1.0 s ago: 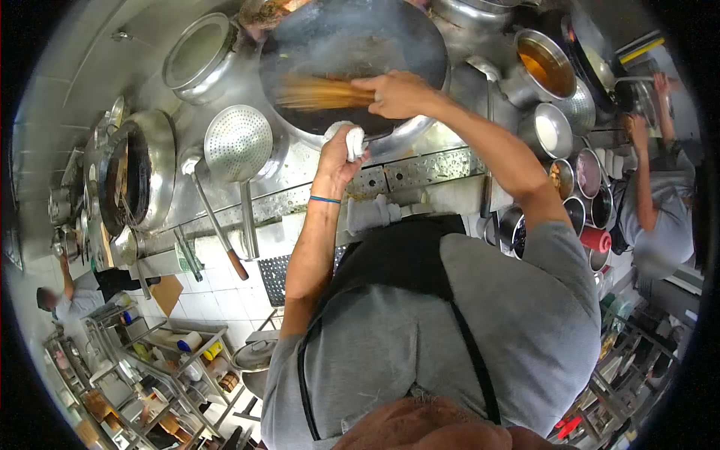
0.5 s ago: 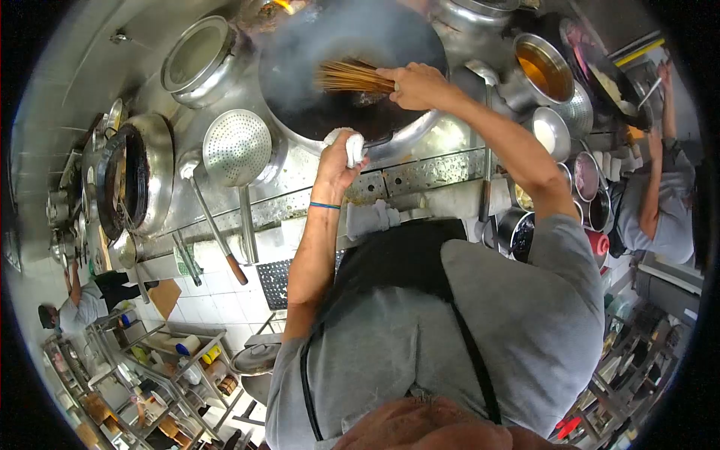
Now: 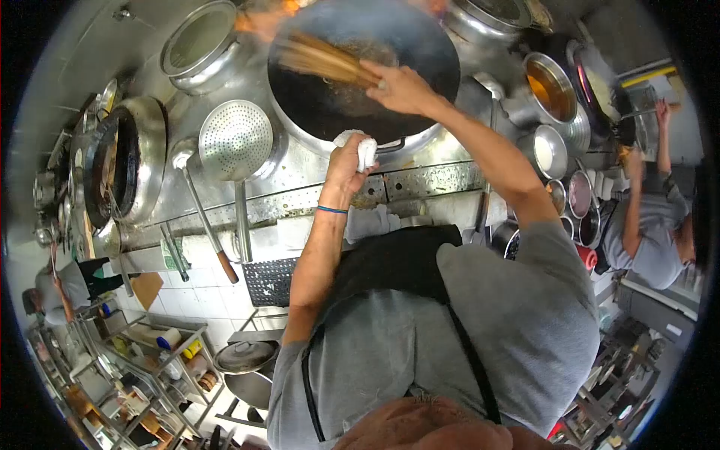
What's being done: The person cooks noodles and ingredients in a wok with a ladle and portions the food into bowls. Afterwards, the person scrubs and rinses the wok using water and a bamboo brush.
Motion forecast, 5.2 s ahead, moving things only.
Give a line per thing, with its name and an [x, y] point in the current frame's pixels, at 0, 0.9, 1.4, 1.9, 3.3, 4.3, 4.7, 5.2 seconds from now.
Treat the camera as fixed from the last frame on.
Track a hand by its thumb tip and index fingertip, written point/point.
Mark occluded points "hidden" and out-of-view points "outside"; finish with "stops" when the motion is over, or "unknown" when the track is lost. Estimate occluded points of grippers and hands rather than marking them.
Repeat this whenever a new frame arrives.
black metal wok: [363, 69] [340, 75] [350, 71] [369, 69] [221, 39] [228, 64] [260, 119] [332, 82]
bamboo wok brush: [334, 63] outside outside [483, 176] [471, 158] [467, 161] [520, 66] outside
small white cloth: [361, 148] [363, 147] [363, 147] [363, 150] [182, 103] [167, 144] [261, 224] [330, 165]
left hand: [363, 135]/[367, 140] [363, 134]/[369, 138] [364, 133]/[367, 136] [368, 123]/[369, 132] [185, 88]/[192, 90] [170, 127]/[173, 131] [264, 211]/[266, 215] [333, 161]/[335, 160]
right hand: [374, 91]/[368, 62] outside [374, 9]/outside [475, 194]/[487, 181] [466, 197]/[485, 179] [462, 195]/[476, 181] [495, 114]/[495, 91] outside

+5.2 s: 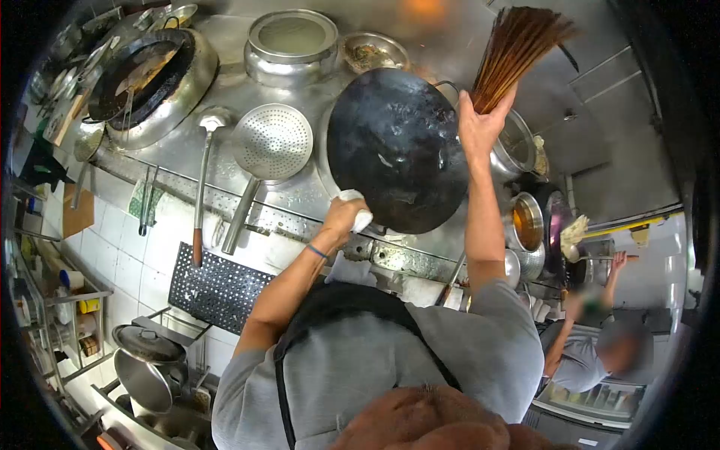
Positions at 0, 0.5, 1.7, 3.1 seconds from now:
black metal wok: [397, 150] [396, 140] [393, 140] [417, 158]
bamboo wok brush: [509, 65] [408, 109] [442, 121] [446, 257]
small white cloth: [358, 209] [384, 201] stops
left hand: [363, 208]/[364, 208] [388, 192]/[391, 195] stops
right hand: [465, 92]/[512, 79] [409, 139]/[423, 112] [432, 144]/[455, 134] [435, 280]/[447, 269]

